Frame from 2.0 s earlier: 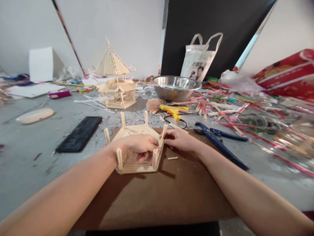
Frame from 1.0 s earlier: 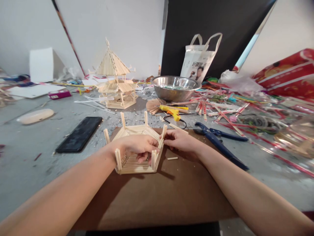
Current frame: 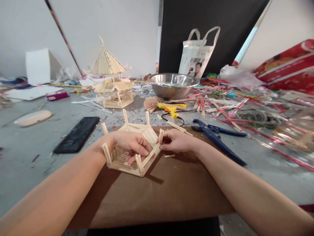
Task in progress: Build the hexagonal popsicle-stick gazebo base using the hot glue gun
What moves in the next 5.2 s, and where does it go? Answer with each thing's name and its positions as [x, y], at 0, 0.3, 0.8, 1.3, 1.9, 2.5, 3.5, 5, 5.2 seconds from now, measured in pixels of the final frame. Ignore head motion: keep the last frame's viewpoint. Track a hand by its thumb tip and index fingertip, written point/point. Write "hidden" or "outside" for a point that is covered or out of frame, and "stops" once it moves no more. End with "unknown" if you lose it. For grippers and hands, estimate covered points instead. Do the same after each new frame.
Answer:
short wooden railing stick: [154, 151] [153, 152] [154, 150] [155, 146] stops
left hand: [148, 155]/[150, 159] [146, 154]/[149, 155] [150, 156]/[150, 157] [154, 154]/[149, 154] stops
right hand: [160, 149]/[157, 148] [160, 152]/[156, 149] [159, 150]/[156, 147] [157, 146]/[155, 143] [158, 141]/[158, 144] stops

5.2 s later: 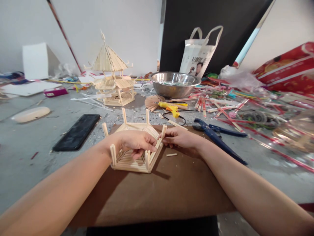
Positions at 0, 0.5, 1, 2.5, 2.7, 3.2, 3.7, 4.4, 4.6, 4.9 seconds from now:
right hand: [161, 142]/[163, 144] [162, 142]/[164, 144] [161, 141]/[163, 144] [161, 141]/[155, 142] [161, 141]/[155, 143] stops

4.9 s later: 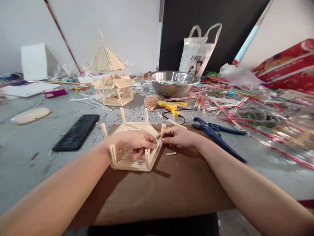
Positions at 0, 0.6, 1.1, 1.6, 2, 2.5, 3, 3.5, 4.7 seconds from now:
hexagonal popsicle-stick base with posts: [134, 148] [134, 148] [134, 148] [135, 148] [132, 146] [131, 142] stops
short wooden railing stick: [158, 143] [158, 143] [159, 142] [159, 141] [156, 137] hidden hidden hidden hidden
dark blue cutting pliers: [214, 132] [214, 132] [214, 132] [214, 132] [214, 132] [214, 132] [214, 132] [214, 132] [221, 133]
left hand: [159, 148]/[151, 152] [158, 149]/[154, 151] [158, 149]/[151, 153] [159, 145]/[151, 151] [157, 140]/[151, 145] [154, 134]/[150, 139] [153, 134]/[150, 140] [155, 134]/[149, 139] [158, 135]/[149, 139]
right hand: [161, 142]/[157, 142] [162, 141]/[158, 142] [165, 139]/[159, 140] [164, 134]/[161, 134] [167, 129]/[164, 128] [177, 120]/[174, 121] [185, 117]/[184, 119] [199, 119]/[200, 121] [206, 131]/[213, 134]

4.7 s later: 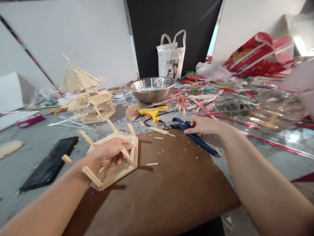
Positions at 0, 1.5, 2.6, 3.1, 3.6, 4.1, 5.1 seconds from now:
yellow hot glue gun: [152, 113] [162, 109] [157, 129] [156, 130] [170, 115] [168, 119] [169, 120]
dark blue cutting pliers: [192, 133] [192, 124] stops
left hand: [136, 146]/[127, 153] [134, 146]/[127, 152] [135, 146]/[129, 152] [135, 146]/[129, 152] [133, 144]/[129, 150] [99, 131]/[106, 133] unknown
right hand: [184, 132]/[193, 133] [161, 126]/[158, 120] [152, 140]/[150, 135] [151, 141]/[152, 137] [160, 120]/[163, 122] [157, 122]/[159, 126] [157, 123]/[159, 129]

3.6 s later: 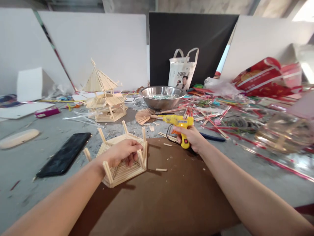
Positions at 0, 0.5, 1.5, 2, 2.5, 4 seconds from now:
yellow hot glue gun: [181, 125] [177, 128] [175, 128] [176, 129] [173, 126] [169, 129]
long translucent glue stick: hidden hidden hidden hidden [22, 107] [191, 177]
left hand: [145, 147]/[140, 153] [121, 131]/[124, 134] unknown
right hand: [173, 128]/[174, 130] [170, 129]/[170, 133] [169, 131]/[169, 136] [169, 131]/[169, 136] [168, 133]/[170, 129] [172, 136]/[172, 131]

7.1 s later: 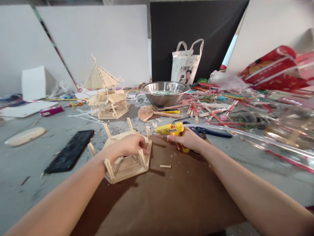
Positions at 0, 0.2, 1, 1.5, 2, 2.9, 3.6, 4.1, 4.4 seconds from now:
yellow hot glue gun: [172, 130] [172, 130] [173, 129] [175, 131] [175, 130] [174, 132] [173, 132] [180, 129] [179, 129]
long translucent glue stick: [243, 134] [242, 134] [242, 134] [242, 127] stops
short wooden railing stick: hidden hidden hidden [148, 145] [152, 151] [151, 156] [145, 146] [147, 142] [148, 142]
left hand: [148, 153]/[142, 152] [147, 155]/[144, 156] [141, 154]/[141, 156] [145, 153]/[146, 154] [145, 160]/[152, 157] [141, 161]/[144, 162] [144, 155]/[144, 155] [145, 150]/[144, 148] [145, 150]/[145, 148]
right hand: [167, 137]/[170, 139] [167, 137]/[170, 138] [167, 137]/[170, 139] [169, 140]/[170, 138] [170, 139]/[170, 139] [169, 139]/[171, 140] [169, 140]/[171, 141] [177, 131]/[178, 137] [177, 131]/[178, 136]

